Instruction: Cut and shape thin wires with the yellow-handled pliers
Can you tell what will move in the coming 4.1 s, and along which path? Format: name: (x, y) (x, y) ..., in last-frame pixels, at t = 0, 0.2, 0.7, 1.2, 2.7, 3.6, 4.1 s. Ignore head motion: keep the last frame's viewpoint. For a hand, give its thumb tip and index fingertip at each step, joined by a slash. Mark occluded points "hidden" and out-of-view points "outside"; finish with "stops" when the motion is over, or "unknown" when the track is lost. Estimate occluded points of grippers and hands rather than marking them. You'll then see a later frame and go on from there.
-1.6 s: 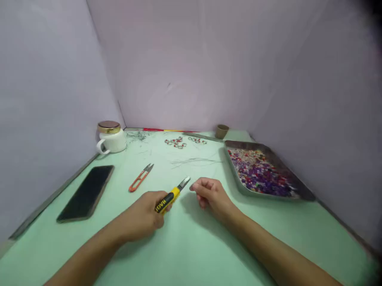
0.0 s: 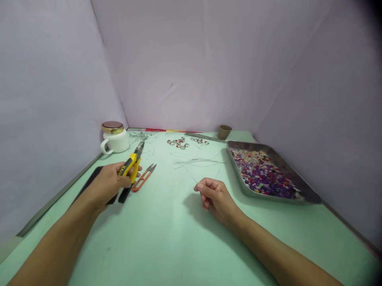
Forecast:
yellow-handled pliers: (161, 191) (157, 189) (172, 199) (160, 188) (169, 196) (168, 195) (139, 173)
thin wire: (196, 188) (197, 186) (199, 186) (199, 183) (208, 202) (210, 200) (205, 195)
right hand: (197, 186)/(197, 191) (198, 185)/(198, 190) (199, 185)/(201, 190) (199, 186)/(202, 191) (197, 192)/(201, 194) (198, 191)/(202, 193) (199, 194)/(203, 196)

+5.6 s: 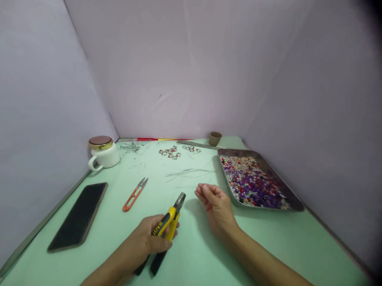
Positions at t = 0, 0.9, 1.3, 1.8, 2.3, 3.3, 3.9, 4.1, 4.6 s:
yellow-handled pliers: (167, 227) (164, 222) (165, 220) (161, 220) (166, 225) (154, 221) (152, 215) (150, 213) (163, 225)
thin wire: (196, 188) (190, 193) (188, 196) (187, 197) (187, 202) (186, 206) stops
left hand: (171, 244)/(169, 234) (168, 238)/(170, 229) (168, 236)/(169, 228) (159, 236)/(164, 232) (157, 241)/(161, 239) (150, 244)/(156, 232) (153, 231)/(157, 226) (152, 231)/(155, 224) (157, 245)/(160, 240)
right hand: (203, 186)/(205, 188) (196, 200)/(196, 199) (194, 203)/(192, 203) (194, 195)/(191, 195) (186, 202)/(188, 209) (186, 207)/(188, 212) (185, 208)/(185, 215) (185, 207)/(186, 213) (187, 206)/(187, 212)

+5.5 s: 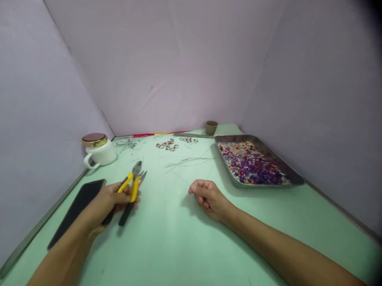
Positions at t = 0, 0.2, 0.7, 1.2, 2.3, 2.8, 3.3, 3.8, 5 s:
yellow-handled pliers: (128, 189) (135, 190) (162, 208) (146, 196) (154, 203) (128, 188) (169, 210) (166, 206) (166, 206)
thin wire: (190, 188) (190, 186) (189, 191) (188, 190) (185, 193) (193, 181) (202, 158) (192, 160) hidden
left hand: (135, 202)/(132, 195) (134, 211)/(133, 200) (153, 231)/(166, 220) (142, 216)/(145, 208) (145, 228)/(152, 219) (132, 205)/(132, 196) (171, 221)/(172, 216) (170, 222)/(173, 216) unknown
right hand: (190, 189)/(192, 193) (191, 187)/(192, 192) (189, 190)/(189, 196) (189, 189)/(190, 194) (184, 193)/(186, 197) (193, 179)/(197, 184) (209, 158)/(206, 160) (198, 163)/(195, 163) (175, 133)/(175, 135)

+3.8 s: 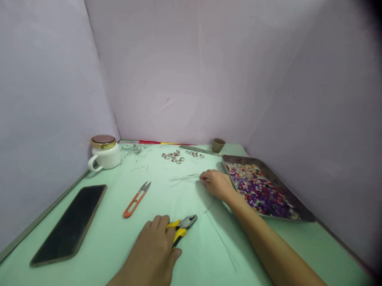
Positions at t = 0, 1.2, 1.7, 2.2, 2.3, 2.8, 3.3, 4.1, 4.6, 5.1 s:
thin wire: hidden hidden (159, 145) (175, 151) (177, 170) (179, 229) (180, 229) (182, 223) (182, 224) (179, 231)
right hand: (206, 181)/(202, 181) (186, 146)/(185, 149) (160, 148)/(159, 149) (175, 151)/(173, 152) (181, 171)/(178, 169) (189, 225)/(180, 208) (181, 233)/(181, 224) (188, 221)/(182, 218) (187, 222)/(182, 217) (181, 230)/(177, 227)

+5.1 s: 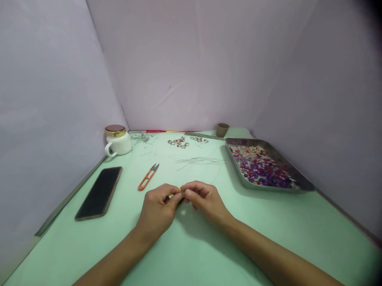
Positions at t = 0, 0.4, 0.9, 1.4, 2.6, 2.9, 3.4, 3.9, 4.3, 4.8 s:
thin wire: (183, 193) (184, 194) (184, 195) (184, 196) (186, 201) (186, 202) (183, 211) (181, 202) (183, 202) (179, 204)
left hand: (181, 193)/(183, 198) (181, 195)/(185, 202) (181, 197)/(186, 203) (182, 199)/(185, 208) (186, 202)/(180, 207) (183, 200)/(177, 210) (180, 196)/(184, 203) (182, 197)/(183, 205) (184, 199)/(182, 208) (182, 202)/(178, 209)
right hand: (185, 191)/(181, 191) (188, 192)/(183, 193) (190, 191)/(186, 194) (188, 193)/(189, 195) (192, 196)/(191, 199) (191, 198)/(192, 200) (189, 190)/(190, 196) (180, 199)/(184, 197) (189, 202)/(185, 203) (197, 200)/(187, 203)

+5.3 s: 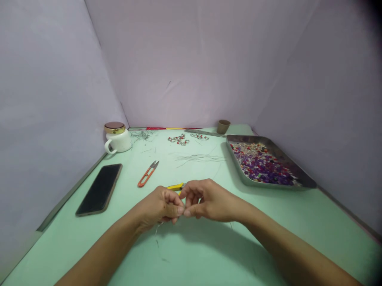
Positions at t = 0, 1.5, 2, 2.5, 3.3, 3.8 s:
yellow-handled pliers: (177, 189) (177, 189) (177, 189) (174, 191) (167, 181) (171, 183)
thin wire: (181, 214) (189, 207) (204, 220) (219, 212) (226, 211) (218, 213)
left hand: (185, 209)/(181, 214) (175, 183)/(173, 191) (176, 182)/(176, 191) (174, 196)/(175, 190) (160, 203)/(174, 188) (162, 201)/(174, 192)
right hand: (187, 214)/(182, 201) (186, 198)/(185, 199) (182, 202)/(186, 205) (196, 188)/(202, 193) (200, 182)/(201, 184) (202, 186)/(201, 188)

